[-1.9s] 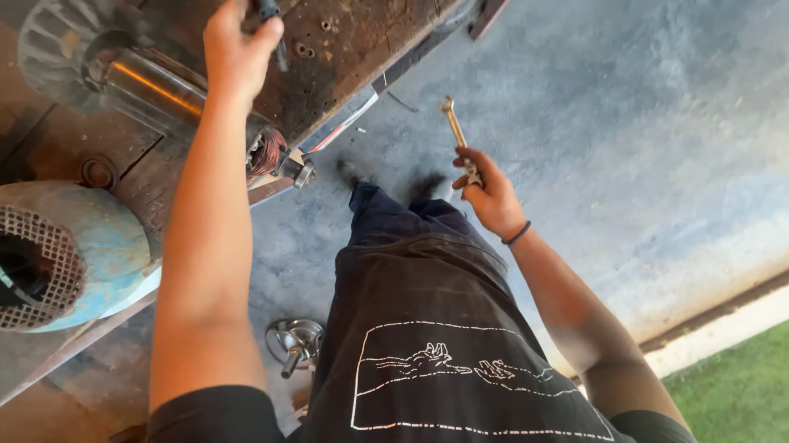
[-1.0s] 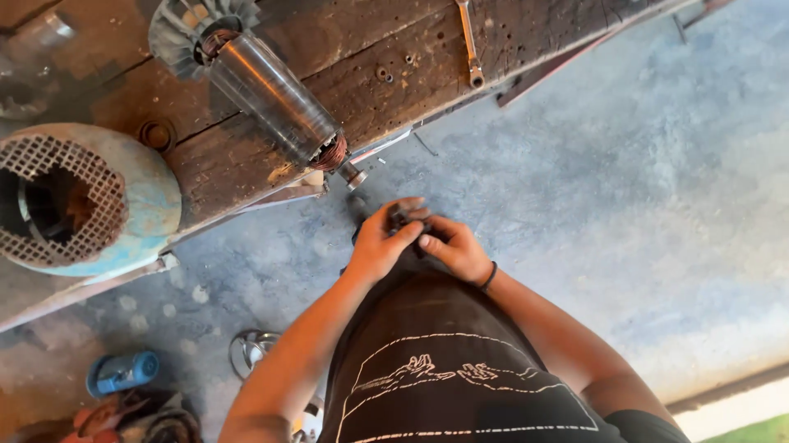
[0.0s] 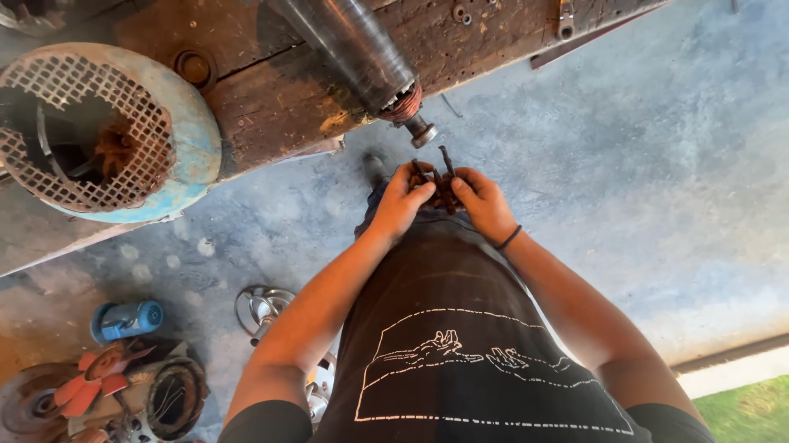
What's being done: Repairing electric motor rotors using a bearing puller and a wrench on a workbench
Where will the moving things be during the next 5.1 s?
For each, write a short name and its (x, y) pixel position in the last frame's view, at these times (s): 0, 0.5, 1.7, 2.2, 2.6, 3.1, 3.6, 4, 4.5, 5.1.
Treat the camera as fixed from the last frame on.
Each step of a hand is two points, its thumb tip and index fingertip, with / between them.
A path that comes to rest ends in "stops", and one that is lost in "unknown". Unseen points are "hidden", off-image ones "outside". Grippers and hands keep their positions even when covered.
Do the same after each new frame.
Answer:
black two-jaw bearing puller: (438, 183) (439, 170) (435, 155) (437, 157) (435, 154) (439, 154) (442, 152) (440, 154) (435, 156) (432, 160)
left hand: (434, 185)/(431, 168) (433, 167)/(425, 164) (426, 157)/(426, 147) (417, 148)/(425, 135) (423, 139)/(427, 163) (419, 149)/(427, 134) (425, 160)/(448, 120) (419, 157)/(446, 122) (411, 161)/(434, 130) (409, 159)/(433, 128)
right hand: (451, 179)/(446, 175) (451, 168)/(446, 166) (445, 152)/(442, 150) (459, 152)/(452, 160) (458, 150)/(459, 157) (458, 148)/(460, 154) (460, 153)/(458, 159) (461, 192)/(461, 183) (456, 182)/(456, 176) (461, 180)/(448, 209)

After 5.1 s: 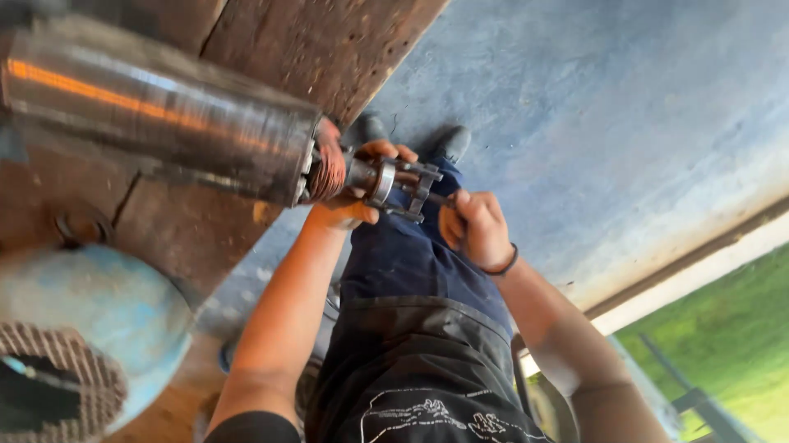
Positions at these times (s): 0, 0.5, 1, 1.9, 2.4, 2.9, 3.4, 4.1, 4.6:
right hand: (463, 190)/(462, 232) (458, 183)/(465, 226) (461, 189)/(463, 240) (462, 191)/(448, 240) (445, 212)/(453, 199) (459, 183)/(442, 228) (443, 209)/(446, 192) (447, 203)/(440, 202) (442, 207)/(438, 196)

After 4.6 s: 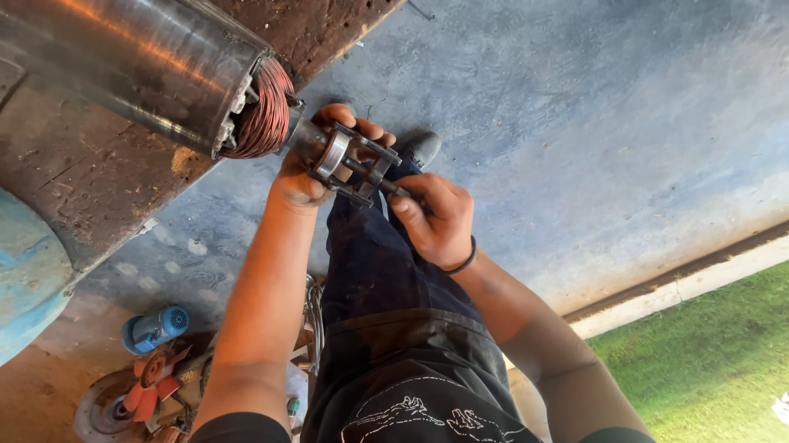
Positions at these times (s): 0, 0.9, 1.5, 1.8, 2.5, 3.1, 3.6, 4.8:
right hand: (398, 196)/(396, 184) (409, 206)/(394, 184) (419, 169)/(387, 232) (416, 170)/(385, 220) (424, 173)/(387, 229) (400, 190)/(385, 201) (400, 188)/(388, 206) (396, 195)/(396, 187)

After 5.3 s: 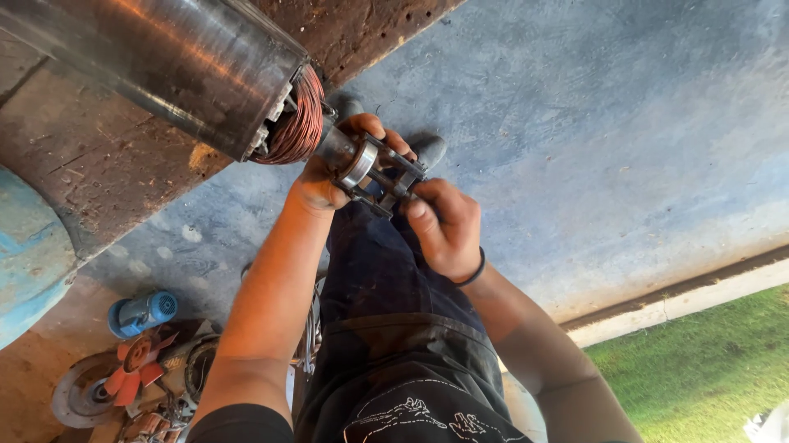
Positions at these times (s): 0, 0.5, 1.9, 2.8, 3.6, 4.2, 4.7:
steel combination wrench: hidden hidden hidden (441, 203) (428, 190) (404, 218) (394, 240)
left hand: (334, 206)/(379, 135) (334, 203)/(379, 129) (345, 202)/(379, 130) (350, 208)/(375, 134) (348, 205)/(375, 133) (352, 203)/(376, 131) (389, 194)/(375, 136)
right hand: (415, 200)/(410, 197) (416, 194)/(401, 212) unknown

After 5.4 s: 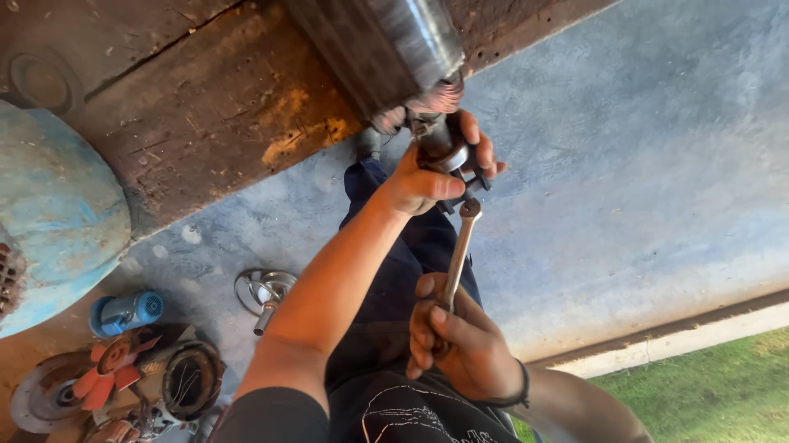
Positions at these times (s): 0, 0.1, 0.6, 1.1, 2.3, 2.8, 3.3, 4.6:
black two-jaw bearing puller: (460, 178) (461, 174) (457, 160) (461, 160) (460, 159) (460, 157) (460, 154) (454, 168)
steel combination wrench: (454, 271) (456, 269) (536, 248) (524, 202) (537, 207) (525, 205) (525, 201) (537, 210)
motor rotor with fan and copper windings: (376, 34) (377, 28) outside (398, 6) (408, 21) (407, 18) (406, 17) outside
left hand: (461, 185)/(470, 139) (461, 185)/(473, 139) (475, 166)/(474, 123) (488, 167)/(475, 126) (483, 158)/(475, 127) (482, 157)/(475, 125) (475, 168)/(478, 130) (485, 185)/(497, 197)
right hand: (431, 312)/(416, 291) (438, 310)/(419, 286) (522, 319)/(500, 308) (520, 218)/(520, 214) (563, 193)/(554, 197) (549, 202)/(544, 195) (540, 185)/(544, 202) (532, 217)/(526, 202)

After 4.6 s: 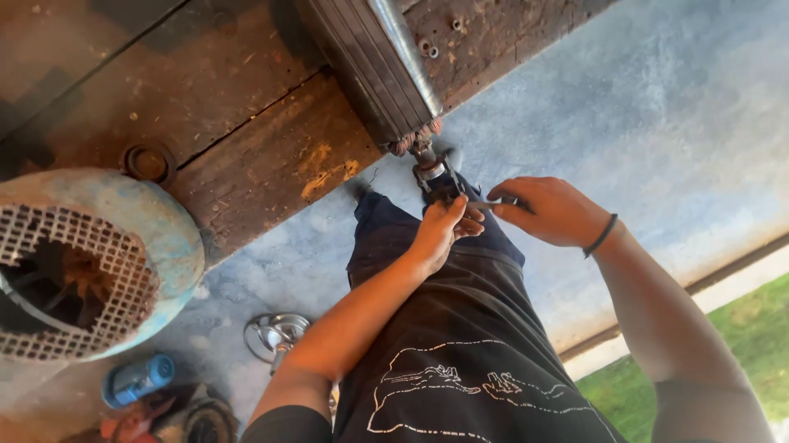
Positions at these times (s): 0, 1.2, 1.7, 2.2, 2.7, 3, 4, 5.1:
black two-jaw bearing puller: (440, 187) (449, 180) (452, 176) (445, 182) (471, 182) (478, 159) (471, 164) (445, 176)
steel combination wrench: (498, 202) (532, 209) (543, 198) (525, 221) (532, 200) (552, 163) (554, 135) (518, 150)
motor rotor with fan and copper windings: (376, 59) (397, 66) (380, 71) (376, 129) (353, 116) (352, 74) (394, 109) (377, 103)
left hand: (463, 195)/(473, 202) (457, 188)/(456, 184) (469, 178)/(462, 180) (460, 194)/(485, 179) (496, 158)/(492, 160) (489, 158)/(487, 153) (491, 169)/(479, 166) (466, 174)/(455, 183)
right hand: (495, 206)/(491, 198) (454, 137)/(423, 172) (441, 133)/(424, 161) (428, 158)/(434, 173) (458, 194)/(452, 202) (472, 151)/(459, 157) (476, 152)/(455, 155) (451, 164)/(430, 164)

